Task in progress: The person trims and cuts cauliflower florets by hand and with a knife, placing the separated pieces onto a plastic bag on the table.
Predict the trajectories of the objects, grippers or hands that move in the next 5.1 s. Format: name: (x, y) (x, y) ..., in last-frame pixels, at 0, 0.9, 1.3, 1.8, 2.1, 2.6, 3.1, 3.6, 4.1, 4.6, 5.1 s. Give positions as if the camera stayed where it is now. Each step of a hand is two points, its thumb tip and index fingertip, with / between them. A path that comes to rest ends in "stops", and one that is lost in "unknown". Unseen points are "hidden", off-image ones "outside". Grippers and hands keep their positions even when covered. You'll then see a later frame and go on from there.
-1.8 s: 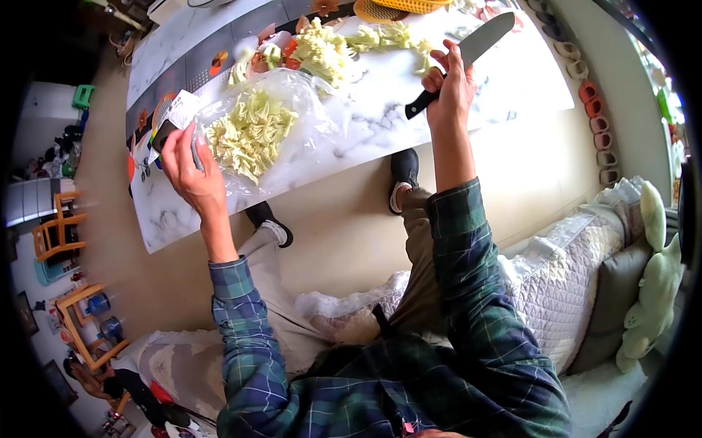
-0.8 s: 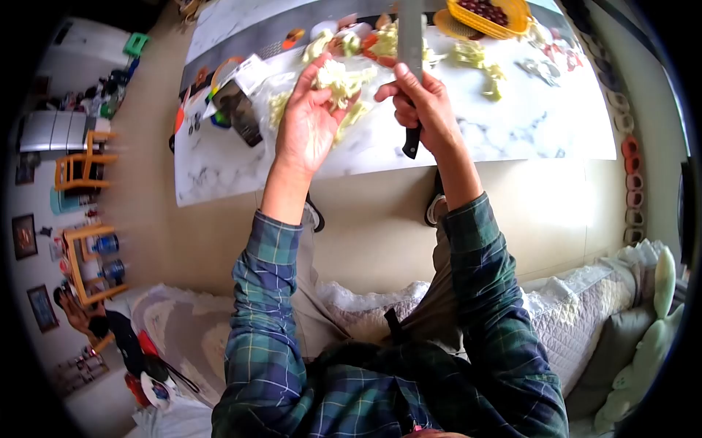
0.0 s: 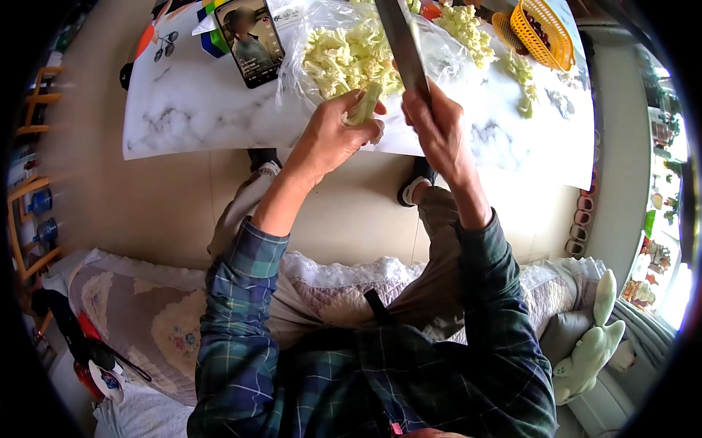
black-handled kitchen knife: (409, 64) (365, 109) (383, 98) (359, 108) (404, 87) (376, 96) (365, 110) (360, 110) (398, 89) (357, 113) (367, 99)
cauliflower floret: (365, 106) (354, 115) (356, 105) (354, 115) (353, 103) (354, 107) (357, 118) (357, 101) (356, 103) (359, 93) (350, 111)
left hand: (379, 125)/(380, 116) (376, 125)/(373, 108) (370, 120)/(368, 114) (367, 120)/(363, 99) (356, 117)/(355, 96) (373, 115)/(373, 114) (368, 119)/(364, 103) (374, 119)/(365, 102) (374, 117)/(374, 109) (377, 107)/(359, 100) (376, 113)/(366, 102)
right hand: (404, 95)/(396, 82) (396, 128)/(391, 91) (409, 119)/(405, 84) (390, 127)/(386, 91) (424, 110)/(422, 85) (406, 119)/(403, 86) (398, 132)/(394, 96) (392, 131)/(390, 96) (419, 114)/(417, 93) (386, 130)/(382, 100) (397, 123)/(392, 91)

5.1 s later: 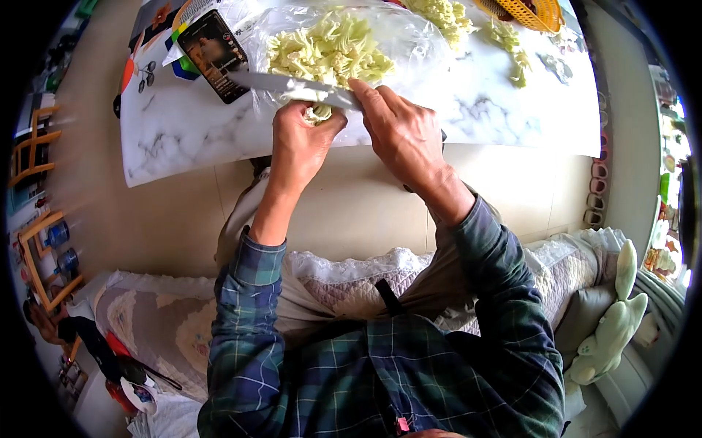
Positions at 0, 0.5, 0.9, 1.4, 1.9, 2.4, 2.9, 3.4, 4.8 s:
black-handled kitchen knife: (332, 96) (367, 57) (394, 47) (376, 47) (333, 92) (339, 86) (324, 101) (368, 80) (363, 61)
cauliflower floret: (319, 111) (333, 88) (337, 89) (327, 88) (325, 108) (321, 109) (321, 113) (310, 102) (342, 80)
left hand: (345, 108)/(334, 98) (346, 97)/(349, 91) (359, 104)/(348, 66) (333, 90)/(338, 83) (328, 95)/(337, 96) (317, 100)/(324, 102) (329, 98)/(329, 92) (319, 98)/(316, 93) (350, 93)/(325, 53)
right hand: (368, 114)/(356, 83) (375, 98)/(372, 79) (362, 78)/(365, 84) (375, 75)/(373, 50) (368, 108)/(354, 70) (374, 97)/(362, 65) (364, 118)/(350, 80) (396, 100)/(387, 73) (342, 79)/(340, 81)

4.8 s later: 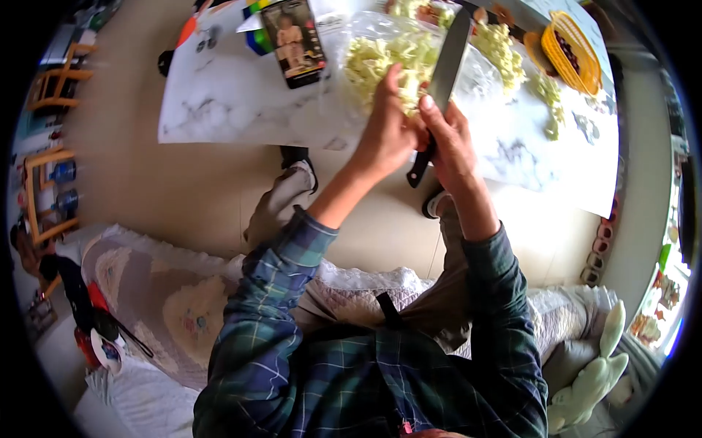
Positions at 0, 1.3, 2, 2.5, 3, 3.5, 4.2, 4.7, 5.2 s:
black-handled kitchen knife: (441, 88) (460, 77) (448, 79) (461, 81) (458, 81) (452, 81) (452, 81) (442, 80) (463, 80)
cauliflower floret: (412, 99) (433, 88) (423, 96) (442, 92) (423, 88) (423, 84) (416, 82) (411, 94) (424, 96)
left hand: (417, 112)/(403, 70) (399, 87)/(408, 75) (414, 85)/(413, 84) (416, 85)/(412, 67) (421, 91)/(415, 90) (420, 83)/(421, 79) (417, 91)/(413, 78) (425, 102)/(416, 82) (406, 101)/(411, 88)
right hand: (423, 99)/(413, 99) (436, 95)/(434, 85) (428, 106)/(429, 106) (459, 80)/(448, 88) (437, 87)/(433, 85) (429, 90)/(426, 84) (422, 92)/(427, 85) (423, 95)/(425, 96) (441, 94)/(437, 91)

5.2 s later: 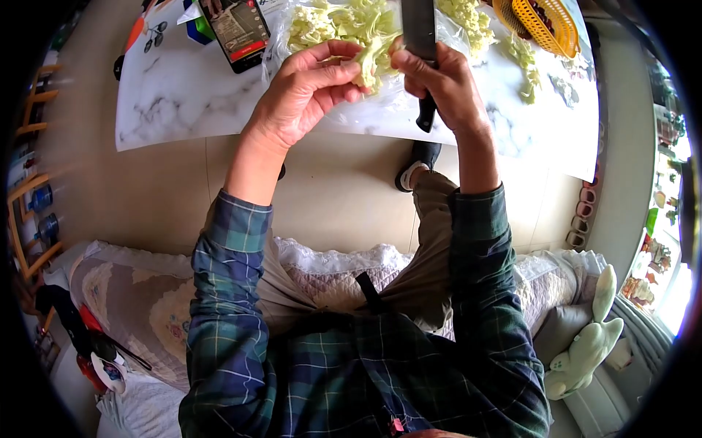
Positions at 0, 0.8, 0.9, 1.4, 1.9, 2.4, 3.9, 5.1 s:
black-handled kitchen knife: (420, 39) (400, 44) (400, 44) (381, 48) (382, 51) (406, 46) (386, 37) (464, 50)
cauliflower floret: (375, 61) (367, 57) (366, 56) (365, 53) (362, 54) hidden (368, 54) hidden
left hand: (354, 67)/(360, 54) (356, 54)/(363, 39) (354, 53)/(362, 40) (356, 56)/(361, 45) (361, 60)/(354, 50) (345, 34)/(328, 16) (359, 58)/(358, 52) (352, 46)/(352, 18)
right hand: (394, 56)/(391, 54) (403, 39)/(386, 64) (404, 38)/(386, 64) (379, 49)/(362, 57) (390, 46)/(360, 58) (415, 38)/(377, 37) (381, 45)/(376, 59) (469, 44)/(439, 42)

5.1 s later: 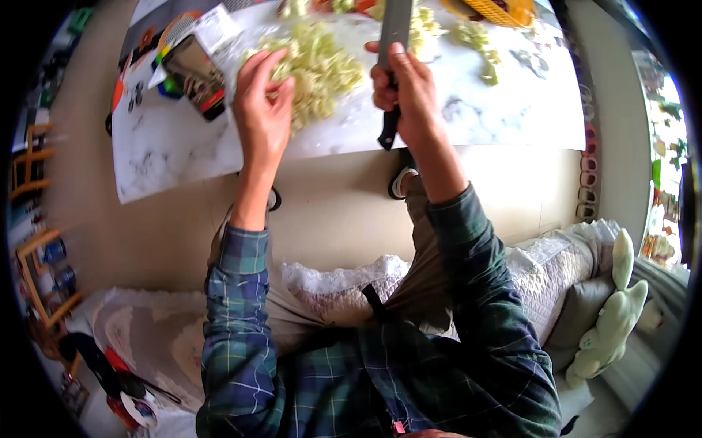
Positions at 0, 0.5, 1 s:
black-handled kitchen knife: (394, 53) (526, 82) (501, 53)
left hand: (292, 79)/(285, 54) (460, 34)/(463, 17) (434, 36)/(445, 35)
right hand: (395, 45)/(370, 51) (528, 75)/(517, 66) (504, 51)/(483, 38)

